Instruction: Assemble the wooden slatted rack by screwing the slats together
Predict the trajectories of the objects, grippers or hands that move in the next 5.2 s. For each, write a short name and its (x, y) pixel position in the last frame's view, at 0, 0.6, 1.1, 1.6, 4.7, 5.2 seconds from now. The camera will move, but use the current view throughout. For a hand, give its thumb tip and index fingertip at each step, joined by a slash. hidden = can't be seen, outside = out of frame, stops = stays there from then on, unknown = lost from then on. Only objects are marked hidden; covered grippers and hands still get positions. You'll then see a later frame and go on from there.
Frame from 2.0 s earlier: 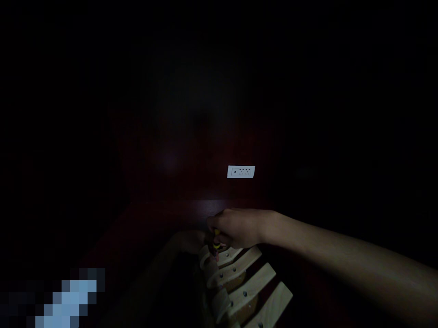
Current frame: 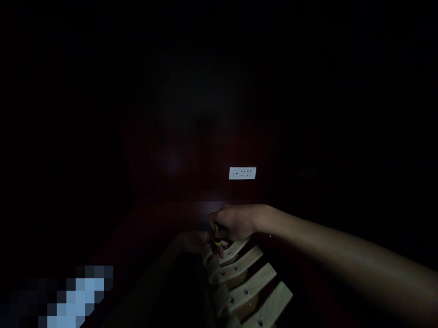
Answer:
right hand: (226, 239)/(217, 235) (224, 240)/(220, 235) (216, 240)/(220, 234) (217, 239)/(220, 232) (223, 243)/(216, 237) (226, 246)/(225, 240)

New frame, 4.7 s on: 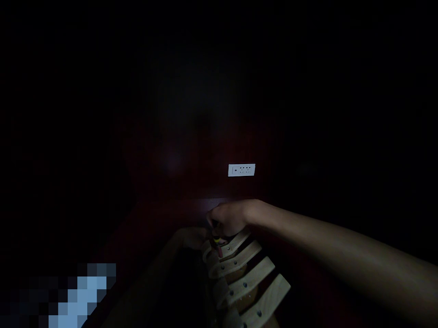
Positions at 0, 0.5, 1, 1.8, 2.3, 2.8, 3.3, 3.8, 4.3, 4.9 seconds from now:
wooden slatted rack: (240, 281) (239, 280) (239, 282) (240, 284) (242, 286) (242, 286) (243, 289) (245, 288) (232, 295) (210, 292)
yellow and black screwdriver: (218, 235) (219, 233) (220, 236) (219, 234) (219, 235) (220, 236) (219, 236) (219, 234) (221, 230) (231, 238)
left hand: (221, 243)/(224, 241) (223, 243)/(221, 247) (219, 250)/(220, 246) (202, 255)/(214, 237) (220, 255)/(222, 251) (223, 255)/(220, 258) (219, 256)/(223, 251) (231, 327)/(236, 298) outside/(214, 304) (211, 274)/(219, 267)
right hand: (221, 239)/(215, 233) (224, 241)/(223, 235) (221, 238)/(220, 236) (218, 239)/(223, 238) (218, 239)/(222, 241) (217, 239)/(221, 241) (218, 238)/(221, 243) (218, 238)/(224, 238) (219, 235)/(225, 234) (232, 237)/(228, 232)

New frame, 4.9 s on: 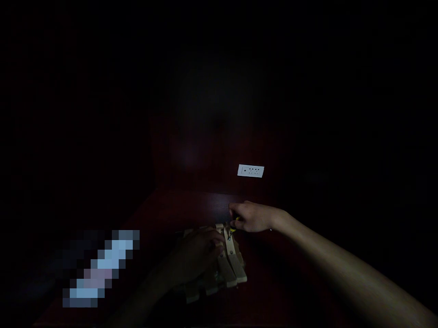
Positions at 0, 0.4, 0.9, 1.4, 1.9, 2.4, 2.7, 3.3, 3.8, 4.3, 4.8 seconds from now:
left hand: (215, 248)/(220, 245) (223, 248)/(230, 236) (228, 248)/(230, 235) (228, 243)/(230, 233) (228, 263)/(236, 249) (228, 260)/(235, 248) (227, 258)/(235, 247) (225, 257)/(236, 246) stops
right hand: (234, 225)/(231, 221) (235, 226)/(235, 222) (234, 226)/(234, 224) (234, 226)/(233, 223) (235, 226)/(235, 224) (233, 226)/(238, 224) (237, 229)/(233, 223) (232, 227)/(238, 226) (236, 230)/(234, 226) (235, 231)/(235, 226) (237, 231)/(240, 230)

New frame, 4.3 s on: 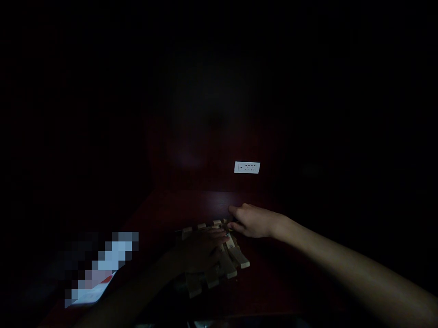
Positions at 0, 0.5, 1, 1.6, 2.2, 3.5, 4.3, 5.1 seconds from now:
right hand: (231, 226)/(232, 222) (234, 226)/(237, 225) (236, 227)/(231, 222) (233, 227)/(229, 220) (233, 228)/(229, 217) (230, 226)/(232, 222) (234, 234)/(228, 222) (227, 229)/(223, 218)

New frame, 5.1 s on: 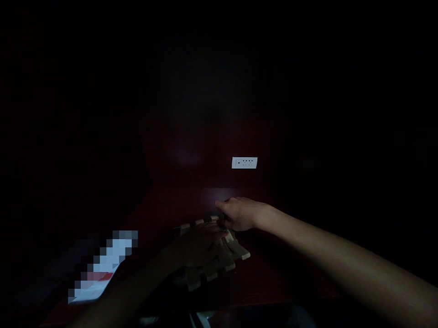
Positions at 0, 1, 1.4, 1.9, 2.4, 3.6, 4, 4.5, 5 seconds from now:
right hand: (224, 223)/(220, 213) (229, 221)/(228, 215) (231, 229)/(222, 217) (228, 220)/(229, 217) (231, 221)/(228, 219) (224, 219)/(227, 215) (231, 223)/(225, 218) (226, 225)/(228, 216) (223, 219)/(227, 215)

